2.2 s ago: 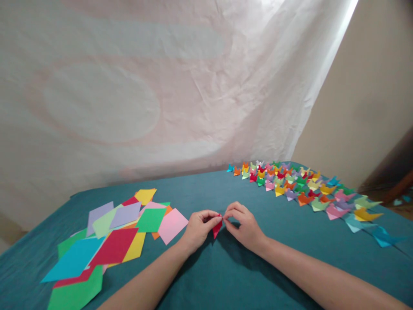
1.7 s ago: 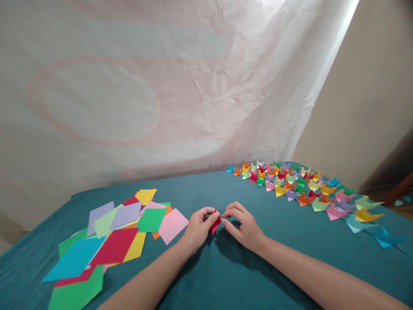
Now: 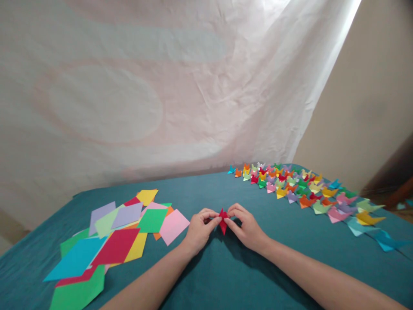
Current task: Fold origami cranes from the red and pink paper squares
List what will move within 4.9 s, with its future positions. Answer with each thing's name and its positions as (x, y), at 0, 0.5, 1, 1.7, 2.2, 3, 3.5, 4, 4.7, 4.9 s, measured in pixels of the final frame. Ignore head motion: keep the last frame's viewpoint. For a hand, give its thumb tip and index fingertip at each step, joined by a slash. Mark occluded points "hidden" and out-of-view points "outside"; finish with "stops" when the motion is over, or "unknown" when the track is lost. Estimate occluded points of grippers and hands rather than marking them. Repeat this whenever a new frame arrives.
left hand: (221, 218)/(223, 219) (220, 218)/(224, 221) (223, 226)/(223, 224) (223, 223)/(220, 226) (224, 223)/(221, 229) (222, 221)/(222, 225) (221, 219)/(220, 217) (221, 222)/(222, 224) stops
right hand: (227, 220)/(226, 223) (227, 219)/(226, 222) (226, 219)/(223, 223) (228, 220)/(225, 216) (226, 220)/(227, 226) (229, 214)/(229, 219) (228, 215)/(228, 220) (224, 224)/(224, 226) (223, 225)/(221, 229) (222, 224)/(221, 231)

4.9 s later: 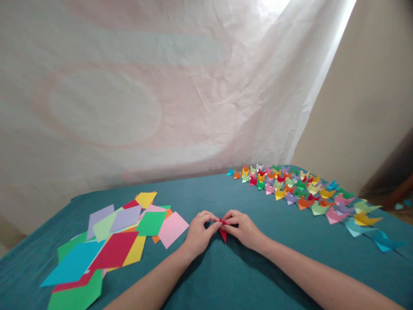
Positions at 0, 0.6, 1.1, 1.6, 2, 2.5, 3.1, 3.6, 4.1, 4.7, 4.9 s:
left hand: (220, 223)/(221, 225) (220, 222)/(220, 224) (221, 224)/(220, 224) (221, 224)/(220, 226) (221, 224)/(220, 227) (220, 223)/(219, 228) (219, 225)/(218, 228) (221, 224)/(219, 228) (224, 227)/(222, 230) (225, 226)/(221, 237) (224, 225)/(222, 236)
right hand: (221, 226)/(221, 234) (222, 224)/(224, 234) (223, 223)/(226, 234) (224, 223)/(226, 234) (224, 223)/(226, 233) (225, 223)/(225, 229) (224, 224)/(225, 231) (224, 224)/(225, 231) (226, 221)/(225, 226) stops

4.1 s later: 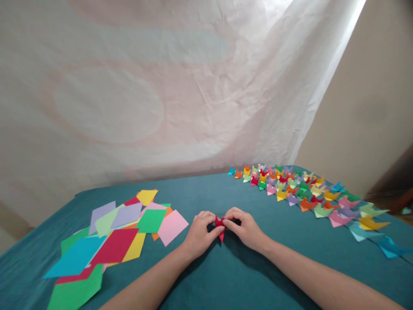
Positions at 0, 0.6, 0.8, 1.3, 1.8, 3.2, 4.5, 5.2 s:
left hand: (223, 226)/(221, 230) (224, 226)/(220, 236) (223, 225)/(220, 235) (222, 223)/(220, 233) (222, 223)/(219, 233) (220, 220)/(219, 227) (218, 218)/(218, 222) (217, 219)/(218, 217)

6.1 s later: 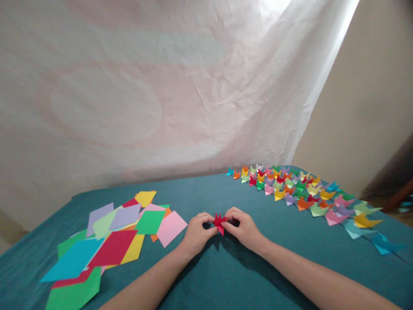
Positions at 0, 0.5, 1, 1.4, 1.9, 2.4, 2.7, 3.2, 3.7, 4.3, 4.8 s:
left hand: (220, 228)/(220, 227) (220, 225)/(220, 226) (220, 224)/(216, 230) (219, 222)/(219, 227) (217, 220)/(217, 224) (217, 222)/(219, 224) (218, 223)/(218, 217) (218, 227)/(219, 228) stops

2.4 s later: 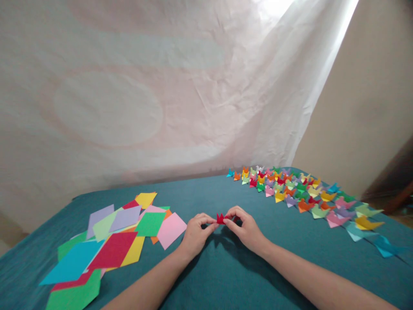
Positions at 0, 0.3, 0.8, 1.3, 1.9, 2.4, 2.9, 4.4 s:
red origami crane: (221, 220) (223, 222) (221, 229) (221, 230) (221, 230) (221, 230) (220, 230) (224, 225)
left hand: (218, 225)/(219, 226) (219, 225)/(219, 219) (218, 229)/(220, 230) (219, 229)/(219, 231) (219, 229)/(219, 232) (219, 232)/(219, 231) (221, 235)/(221, 229) (215, 229)/(217, 220)
right hand: (226, 220)/(227, 221) (225, 222)/(224, 226) (223, 230)/(221, 231) (223, 229)/(221, 230) (225, 229)/(224, 231) (227, 232)/(224, 228) (228, 231)/(223, 227) (229, 222)/(228, 225)

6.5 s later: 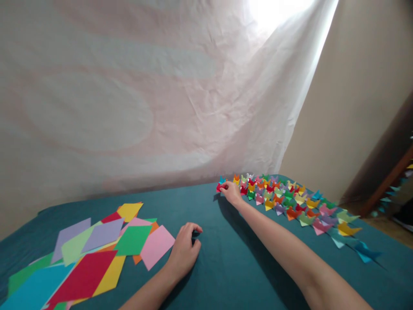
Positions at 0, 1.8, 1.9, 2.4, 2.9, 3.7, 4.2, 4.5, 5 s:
pink paper square: (157, 246) (157, 246) (157, 246) (160, 239) (204, 249) (222, 264) (223, 256) (222, 256) (222, 253)
left hand: (194, 242)/(202, 234) (202, 284)/(208, 251) (178, 274)/(184, 242) (148, 261)/(161, 249) (194, 250)/(204, 246) (209, 265)/(213, 267) (215, 264)/(220, 268) (214, 267)/(215, 267) outside/(232, 262)
right hand: (220, 187)/(221, 184) (192, 260)/(187, 262) (207, 264)/(197, 264) (224, 285)/(212, 286) (235, 262)/(222, 237) (236, 275)/(230, 278) (234, 259)/(235, 266) (230, 252)/(235, 261) (229, 250)/(232, 257)

